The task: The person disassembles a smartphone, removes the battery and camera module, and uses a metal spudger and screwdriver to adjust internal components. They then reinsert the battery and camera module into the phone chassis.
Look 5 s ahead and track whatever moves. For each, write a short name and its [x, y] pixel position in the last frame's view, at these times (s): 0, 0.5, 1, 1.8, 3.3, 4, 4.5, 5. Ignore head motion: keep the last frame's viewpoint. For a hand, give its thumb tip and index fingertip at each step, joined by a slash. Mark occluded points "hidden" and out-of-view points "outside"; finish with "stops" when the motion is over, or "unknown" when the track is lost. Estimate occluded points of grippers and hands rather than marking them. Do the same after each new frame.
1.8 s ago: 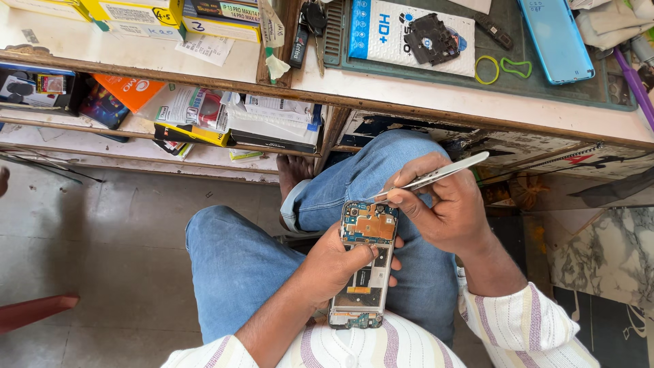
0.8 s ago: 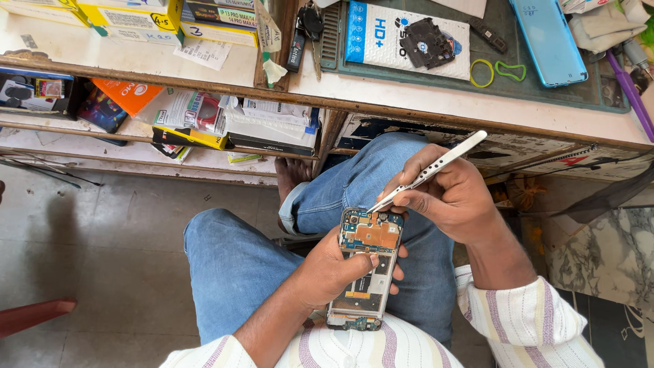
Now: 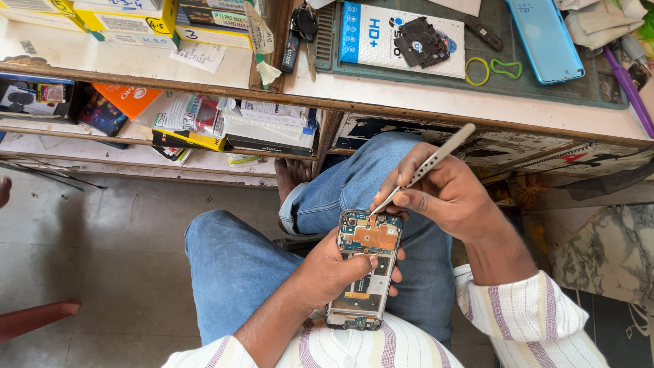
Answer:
opened smartphone chassis: [364, 271] [362, 271] [354, 274] [357, 276] [345, 262] [344, 262] [356, 245] [339, 238]
copper-shielded phone motherboard: [370, 233] [368, 234] [362, 235] [366, 234] [344, 216] [341, 216] [355, 202] [338, 193]
perforated metal tweezers: [424, 169] [419, 166] [416, 162] [428, 162] [606, 48] stops
left hand: [376, 262]/[391, 237] [374, 262]/[390, 240] [368, 262]/[381, 239] [370, 264]/[385, 240] [355, 242]/[367, 201] [356, 238]/[364, 200] [361, 226]/[372, 199] [344, 220]/[359, 201]
right hand: [403, 196]/[406, 185] [399, 193]/[403, 182] [394, 188]/[397, 174] [397, 191]/[404, 176] [620, 115]/[620, 123] [454, 178]/[456, 181] [410, 245]/[414, 253] [431, 231]/[426, 245]

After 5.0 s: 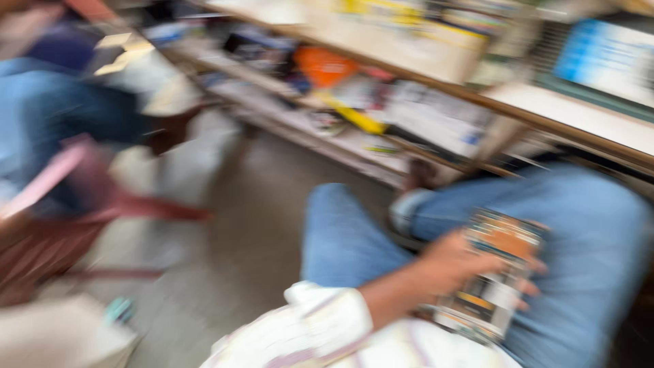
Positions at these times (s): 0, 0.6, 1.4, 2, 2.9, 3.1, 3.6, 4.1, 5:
opened smartphone chassis: [489, 277] [487, 287] [484, 290] [491, 296] [499, 306] stops
copper-shielded phone motherboard: [505, 235] [501, 247] [500, 250] [514, 259] [524, 272] [527, 277] stops
small metal pry tool with braided cord loop: hidden outside outside [622, 267] [604, 245] [603, 247] [600, 251] [611, 266] [607, 260]
left hand: [505, 263]/[524, 251] [508, 271]/[533, 243] [505, 275]/[529, 268] [514, 285]/[534, 267] [525, 296]/[544, 283] [519, 305]/[545, 288] [519, 306]/[547, 290] [519, 303]/[546, 293] [518, 307]/[544, 295]
right hand: [578, 318]/[565, 331] outside [592, 291]/[600, 276] [578, 260]/[589, 253] [590, 272]/[606, 266] [596, 278]/[614, 271] [595, 280]/[598, 268] [597, 284]/[619, 285] [592, 283]/[597, 276]

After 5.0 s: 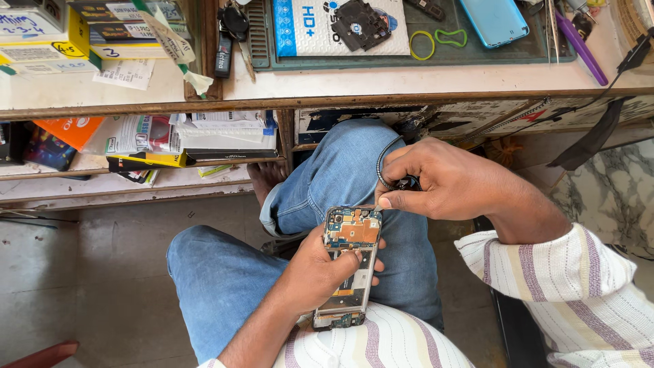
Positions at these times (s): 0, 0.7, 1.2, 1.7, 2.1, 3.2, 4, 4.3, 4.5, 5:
opened smartphone chassis: [347, 268] [347, 266] [347, 266] [345, 265] [345, 267] [348, 267] [336, 207] [334, 205] [338, 198] [326, 244]
copper-shielded phone motherboard: [354, 228] [351, 224] [350, 225] [349, 224] [348, 226] [354, 227] [325, 187] [328, 187] [334, 184] [323, 200]
small metal pry tool with braided cord loop: [386, 183] [412, 176] [389, 184] [373, 192] [365, 197] [355, 192] hidden hidden hidden hidden
left hand: [359, 255]/[372, 231] [357, 252]/[371, 219] [355, 252]/[371, 224] [355, 253]/[369, 232] [357, 253]/[373, 235] [361, 253]/[374, 228] [337, 213]/[339, 203] [338, 208]/[339, 199] [345, 200]/[346, 192] [331, 223]/[339, 209]
right hand: [384, 208]/[389, 198] [400, 193]/[399, 186] [379, 196]/[379, 191] [366, 206]/[365, 198] [361, 209]/[365, 200] [358, 204]/[358, 195] unknown

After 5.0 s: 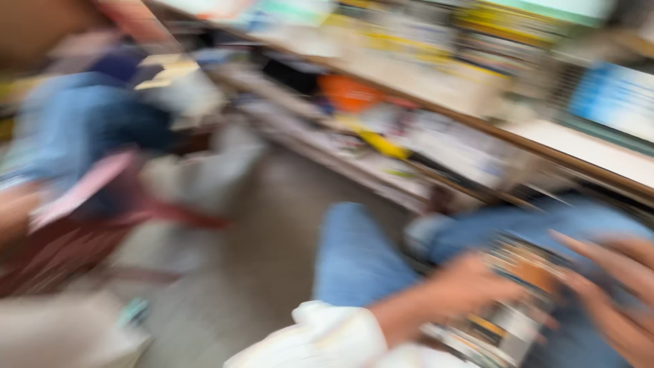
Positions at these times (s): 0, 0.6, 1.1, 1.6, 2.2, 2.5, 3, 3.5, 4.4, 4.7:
opened smartphone chassis: [501, 305] [495, 315] [496, 317] [501, 318] [502, 318] [502, 319] [500, 319] [500, 319] [508, 321] [509, 324]
copper-shielded phone motherboard: [525, 267] [514, 275] [527, 276] [530, 271] [530, 277] [529, 281] [528, 279] [527, 278] [536, 284] [537, 288]
left hand: [522, 292]/[535, 285] [514, 302]/[537, 293] [516, 302]/[540, 293] [512, 301]/[547, 294] [513, 302]/[547, 296] [517, 304]/[544, 297] [519, 305]/[543, 297] [514, 305]/[543, 294] [524, 311]/[554, 302] [529, 315]/[556, 305]
right hand: [569, 275]/[567, 239] [546, 304]/[555, 255] [555, 299]/[557, 268] [583, 292]/[573, 277] [581, 290]/[569, 278] [578, 292]/[566, 279] [566, 288]/[565, 271] [566, 284]/[564, 266] [577, 290]/[566, 265] [575, 293]/[561, 272]

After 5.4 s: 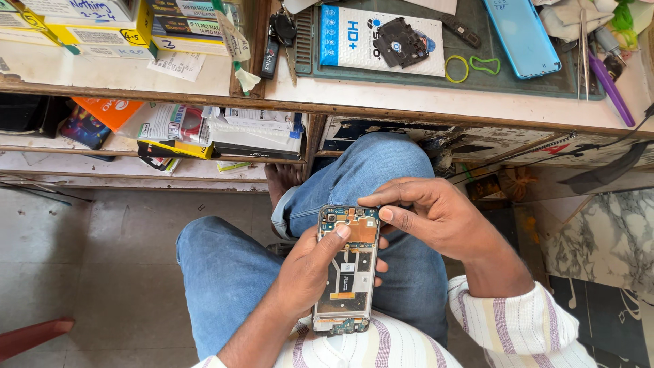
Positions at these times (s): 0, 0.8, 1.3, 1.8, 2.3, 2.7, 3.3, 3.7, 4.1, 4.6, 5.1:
opened smartphone chassis: [345, 270] [349, 274] [352, 273] stops
copper-shielded phone motherboard: [349, 227] [353, 228] [356, 229] [360, 229] [366, 231] [363, 230] stops
left hand: [343, 223]/[372, 229] [353, 227]/[376, 232] [356, 228]/[378, 233] [360, 227]/[379, 241] [368, 235]/[383, 260] [361, 231]/[381, 236] [356, 233]/[380, 235] [360, 234]/[381, 232] [363, 237]/[382, 232] [358, 236]/[380, 232] [351, 230]/[380, 227]
right hand: [385, 215]/[363, 202] [382, 223]/[367, 203] [385, 221]/[372, 207] [363, 221]/[354, 197] [352, 228]/[340, 230] [368, 223]/[351, 202] [389, 227]/[382, 212] [386, 229]/[382, 214] [393, 227]/[387, 215] [398, 223]/[384, 216] [393, 222]/[380, 213]

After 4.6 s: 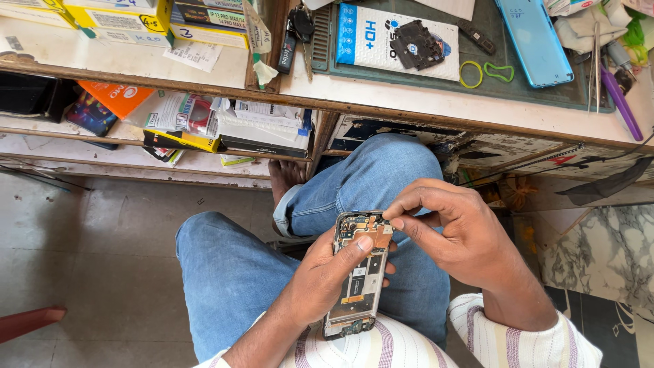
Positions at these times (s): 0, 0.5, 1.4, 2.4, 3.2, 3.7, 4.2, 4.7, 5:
copper-shielded phone motherboard: [365, 233] [364, 232] [353, 230] [347, 230] [368, 236] [364, 234] [361, 232] stops
left hand: [363, 235]/[383, 233] [357, 228]/[384, 228] [363, 235]/[377, 238] [355, 233]/[376, 236] [381, 242]/[396, 253] [379, 243]/[383, 265] [379, 249]/[382, 274] [365, 234]/[380, 234] [367, 235]/[384, 234]
right hand: [403, 224]/[389, 216] [398, 222]/[386, 213] [382, 220]/[380, 207] [381, 229]/[375, 196] [368, 230]/[350, 215] [362, 237]/[352, 234] [362, 244]/[356, 237] [396, 216]/[389, 199] [387, 226]/[382, 211]

